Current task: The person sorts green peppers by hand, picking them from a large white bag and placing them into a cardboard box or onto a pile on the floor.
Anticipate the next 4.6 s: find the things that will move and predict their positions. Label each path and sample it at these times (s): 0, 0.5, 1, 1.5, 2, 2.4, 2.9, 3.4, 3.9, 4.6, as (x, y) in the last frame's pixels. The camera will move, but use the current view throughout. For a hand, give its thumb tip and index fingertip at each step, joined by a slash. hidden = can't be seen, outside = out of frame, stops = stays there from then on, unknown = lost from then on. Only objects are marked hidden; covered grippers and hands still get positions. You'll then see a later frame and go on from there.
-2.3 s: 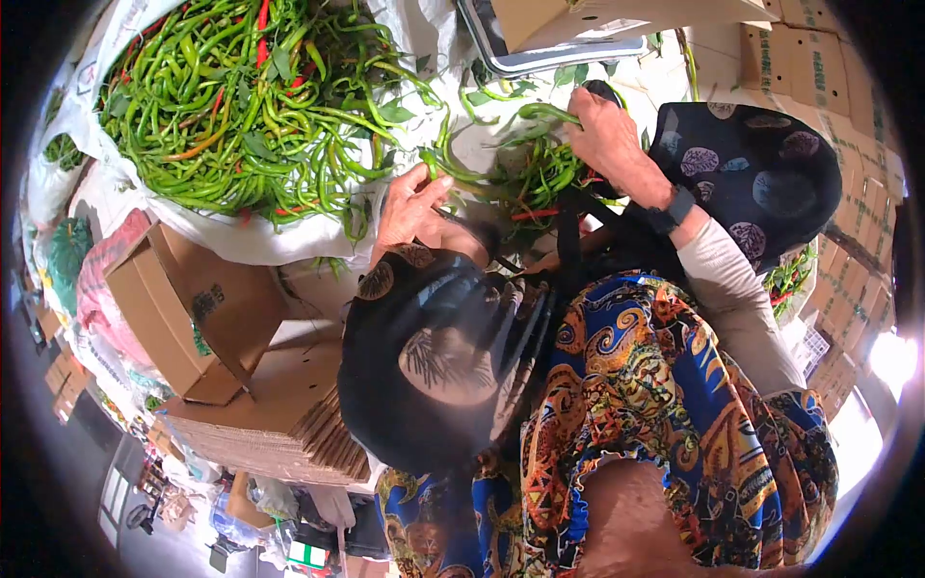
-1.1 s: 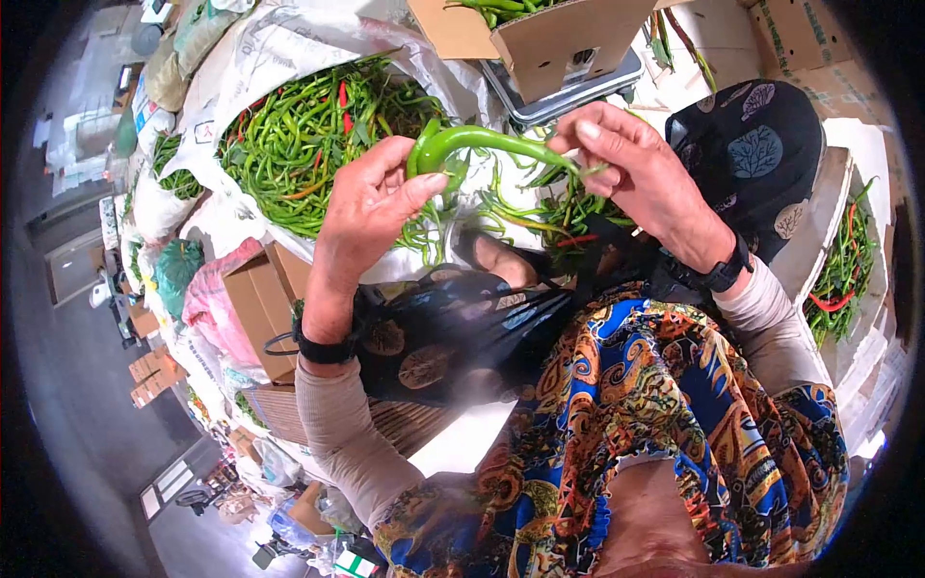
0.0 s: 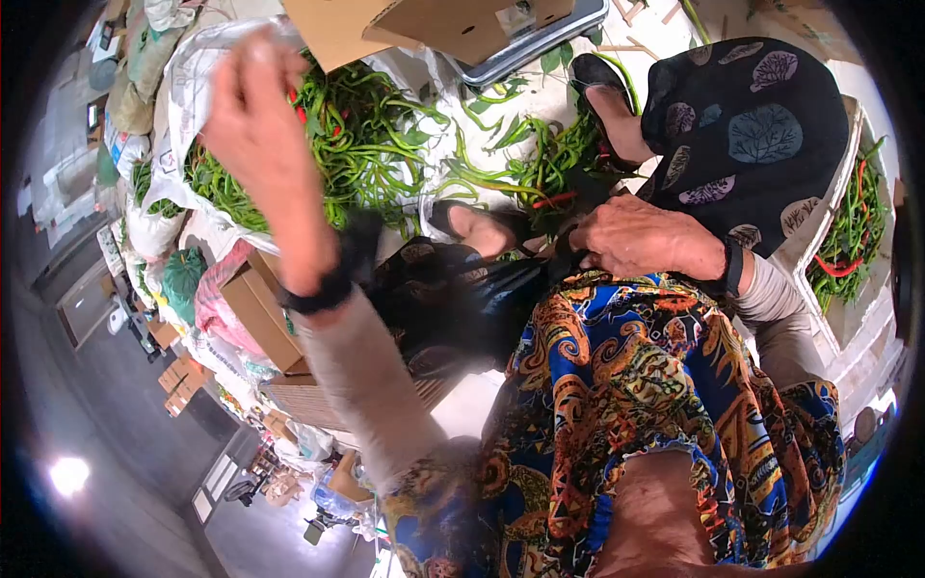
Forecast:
handful of thin peppers: hidden (556, 158) (510, 146) (513, 144) (475, 155) stops
left hand: (282, 38)/(292, 29) (559, 168)/(538, 155) (499, 146)/(503, 147) (496, 161)/(496, 159) (328, 149)/(320, 134) (361, 248)/(363, 234) (368, 227)/(349, 220) (346, 229)/(330, 219) (320, 210)/(286, 194) (318, 207)/(301, 183)
right hand: (593, 265)/(588, 248) (588, 264)/(592, 250) (575, 261)/(574, 246) (571, 252)/(564, 238) (548, 250)/(541, 237) (511, 225)/(503, 208) (497, 202)/(483, 198) (516, 210)/(503, 202) (497, 236)/(480, 227) (489, 243)/(473, 238)

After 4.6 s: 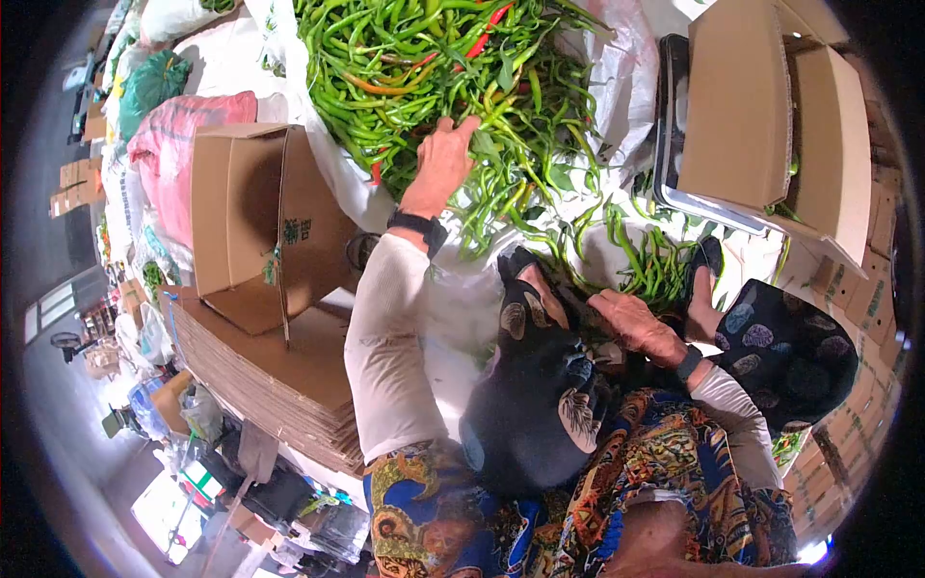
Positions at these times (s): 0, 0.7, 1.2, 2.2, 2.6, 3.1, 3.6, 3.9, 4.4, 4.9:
small bunch of green peppers: (460, 127) (438, 117) (422, 94) outside (717, 68) (758, 124) (808, 224) (814, 219) (819, 220) (830, 162)
long yellowish green pepper: hidden (585, 276) (590, 280) (690, 272) (747, 248) hidden hidden hidden hidden hidden
thick green pepper: hidden hidden (453, 209) (635, 177) (668, 216) (705, 283) (742, 327) (743, 327) (759, 334) (792, 275)
green leaf: hidden hidden hidden (559, 133) (648, 143) (697, 202) (763, 252) (771, 239) (779, 262) (786, 256)
pale yellow-green pepper: hidden (443, 68) (402, 15) hidden (724, 5) (774, 52) (824, 165) (822, 174) (833, 185) (855, 132)
left hand: (461, 155)/(475, 120) (452, 148)/(444, 118) (441, 170)/(418, 118) (676, 172)/(638, 57) (689, 173)/(690, 111) (731, 223)/(741, 157) (773, 278)/(782, 241) (774, 263)/(786, 248) (802, 275)/(811, 228) (793, 234)/(791, 205)
right hand: (605, 317)/(594, 304) (610, 324)/(603, 314) (610, 327)/(600, 310) (742, 291)/(708, 285) (808, 273)/(775, 239) (688, 302)/(681, 278) (825, 281)/(797, 230) (818, 273)/(805, 245) (773, 328)/(750, 320) (808, 277)/(792, 261)

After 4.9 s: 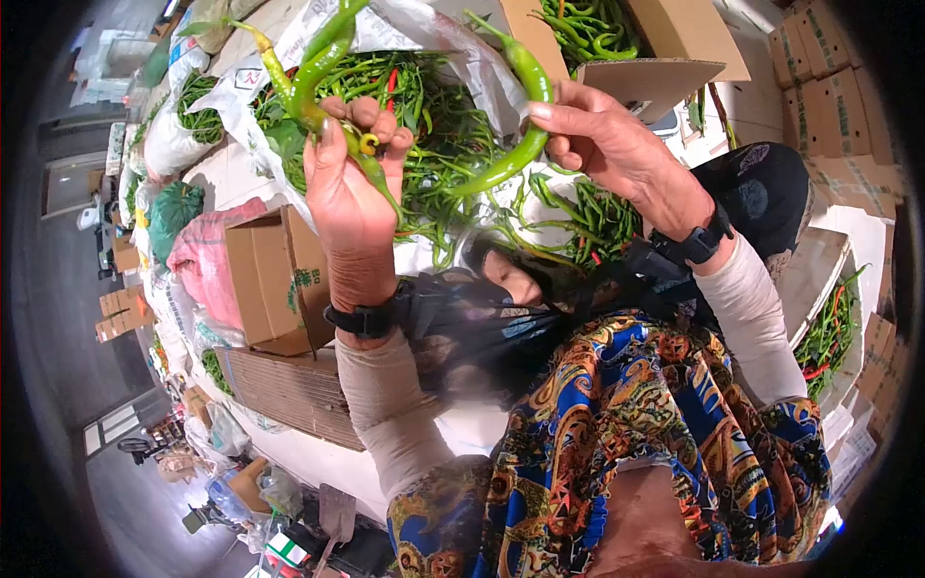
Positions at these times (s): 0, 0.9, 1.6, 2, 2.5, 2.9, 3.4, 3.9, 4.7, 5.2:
small bunch of green peppers: (308, 84) (374, 70) (376, 83) (467, 121) (530, 179) (574, 166) (606, 153) (590, 168) (584, 173) (586, 185)
thick green pepper: (536, 118) (619, 45) outside hidden hidden hidden hidden hidden hidden hidden
green leaf: (356, 126) (322, 122) (324, 122) (415, 140) (474, 126) hidden hidden hidden hidden hidden
pale yellow-green pepper: (279, 78) (342, 52) (351, 62) (446, 102) (533, 197) (544, 162) (526, 167) hidden hidden hidden
thin green pepper: hidden hidden hidden hidden hidden (630, 239) (631, 219) (630, 237) (533, 168) hidden
left hand: (325, 121)/(339, 107) (350, 117)/(381, 109) (355, 122)/(395, 113) (427, 135)/(483, 144) (470, 141)/(493, 149) (541, 186)/(536, 170) (521, 157)/(530, 156) (565, 173)/(569, 172) (551, 156)/(555, 153) (578, 193)/(580, 164)
right hand: (536, 106)/(547, 110) (645, 12)/(627, 21) outside (517, 102)/(469, 41) (552, 204)/(540, 180) (561, 202)/(560, 212) (581, 187)/(556, 175) (582, 199)/(556, 208) (565, 213)/(540, 207) (556, 223)/(550, 206)

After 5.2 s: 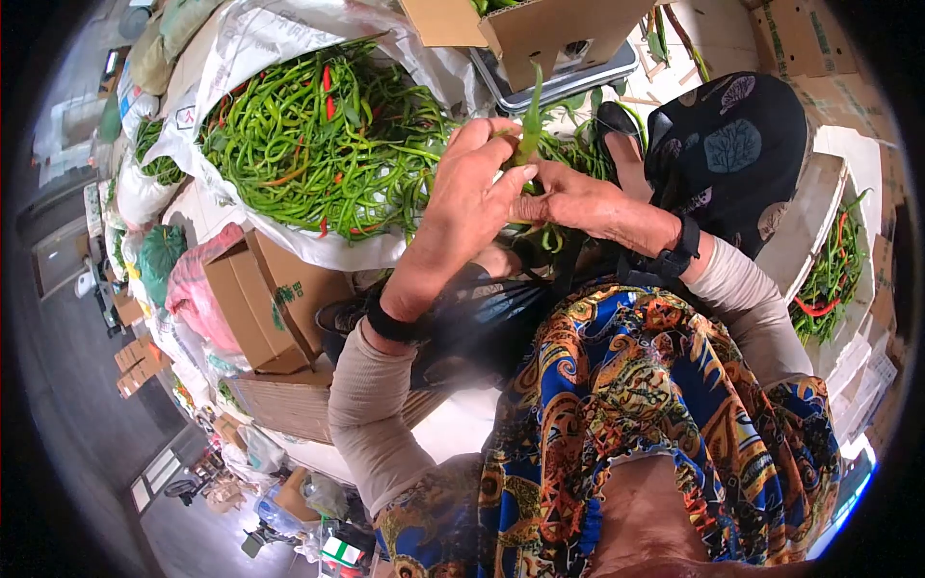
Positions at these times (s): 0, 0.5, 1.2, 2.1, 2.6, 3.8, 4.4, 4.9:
left hand: (518, 166)/(515, 131) outside (412, 216)/(393, 207) (360, 204)/(346, 189) (356, 217)/(339, 196) (358, 209)/(358, 211) (371, 195)/(370, 192) (371, 209)/(381, 201)
right hand: (503, 201)/(500, 179) (551, 215)/(551, 202) (481, 192)/(477, 176) (438, 138)/(444, 116) (422, 154)/(428, 145) (378, 176)/(386, 177) (388, 192)/(393, 170) (389, 244)/(373, 221)

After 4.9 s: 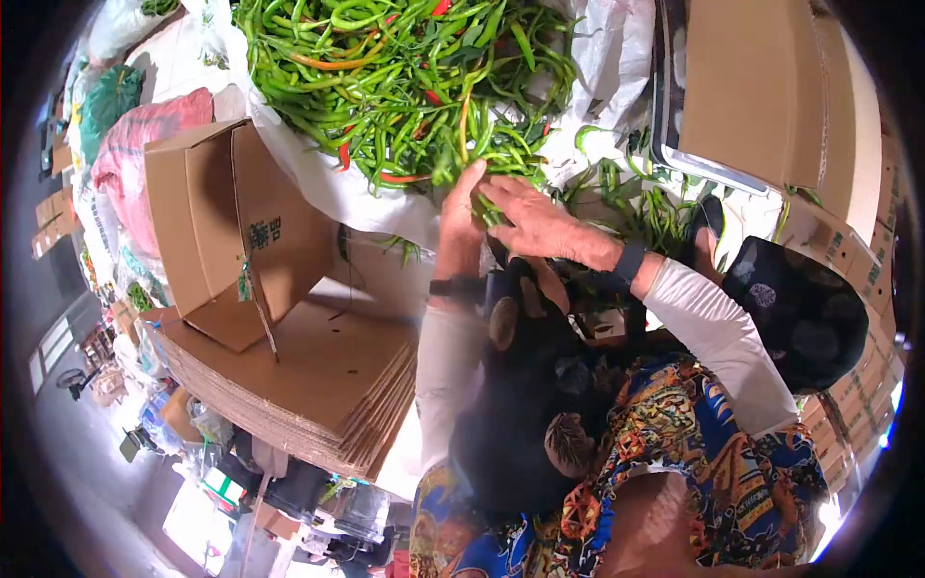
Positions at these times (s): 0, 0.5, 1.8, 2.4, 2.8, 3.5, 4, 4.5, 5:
large bunch of green peppers: (484, 152) (450, 142) (788, 283) (790, 315) (712, 226) (734, 229) (775, 283) (765, 284) (789, 306)
long green pepper: hidden hidden hidden (801, 312) (832, 312) (889, 187) hidden hidden hidden
long curved green pepper: hidden hidden hidden hidden outside hidden (860, 114) (865, 218) hidden
glossy green pepper: hidden hidden hidden hidden hidden (766, 268) (771, 300) (774, 330) (785, 340)
left hand: (478, 163)/(487, 157) (427, 130)/(418, 90) (838, 310)/(823, 110) (815, 336)/(854, 171) (750, 167)/(740, 68) (775, 219)/(757, 84) (805, 297)/(810, 146) (800, 308)/(787, 128) (828, 333)/(803, 143)
right hand: (498, 222)/(484, 182) (595, 180)/(574, 148) unknown

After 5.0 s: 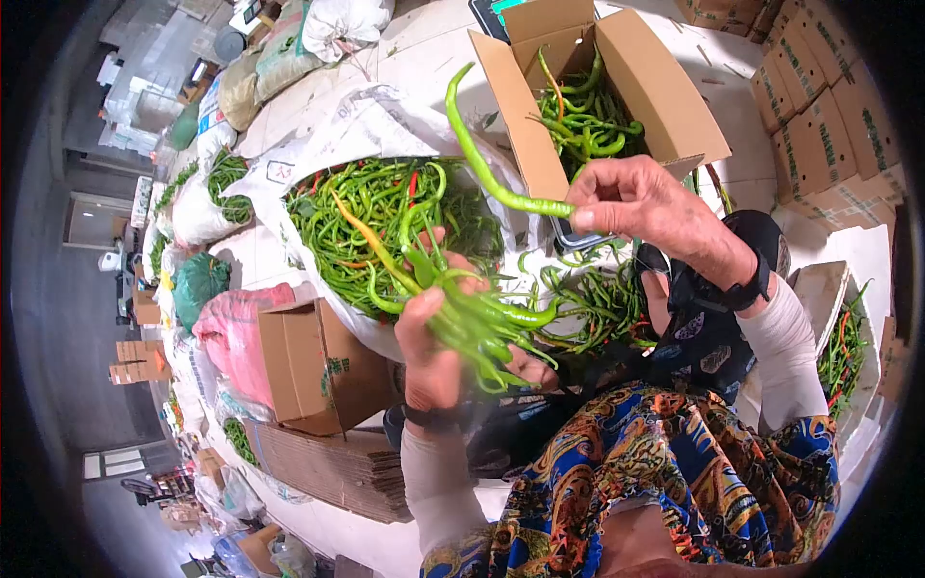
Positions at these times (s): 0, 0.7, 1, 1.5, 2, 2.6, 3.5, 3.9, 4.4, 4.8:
large bunch of green peppers: (451, 296) (429, 323) (431, 324) (434, 316) (449, 292) (448, 296) (461, 303) (466, 302) (478, 294) (490, 300)
long curved green pepper: (484, 173) (538, 106) hidden hidden hidden hidden hidden hidden hidden hidden
glossy green pepper: (520, 316) (503, 355) (501, 366) (499, 329) (514, 271) (626, 141) hidden hidden hidden hidden
curly green peppers: hidden hidden hidden hidden hidden hidden hidden (495, 300) (523, 280) (549, 301)
left hand: (434, 292)/(438, 231) (405, 321)/(429, 249) (403, 318)/(428, 249) (395, 296)/(414, 239) (433, 268)/(442, 232) (439, 276)/(443, 233) (455, 296)/(462, 245) (472, 287)/(470, 246) (482, 274)/(479, 246) (496, 276)/(491, 263)
right hand: (576, 222)/(582, 224) (595, 142)/(597, 124) (547, 209)/(541, 200) (523, 339)/(510, 295) (530, 279)/(521, 276) (635, 140)/(607, 137) (535, 270)/(540, 266) (500, 311)/(518, 296) (507, 312)/(517, 298) (536, 285)/(536, 289)

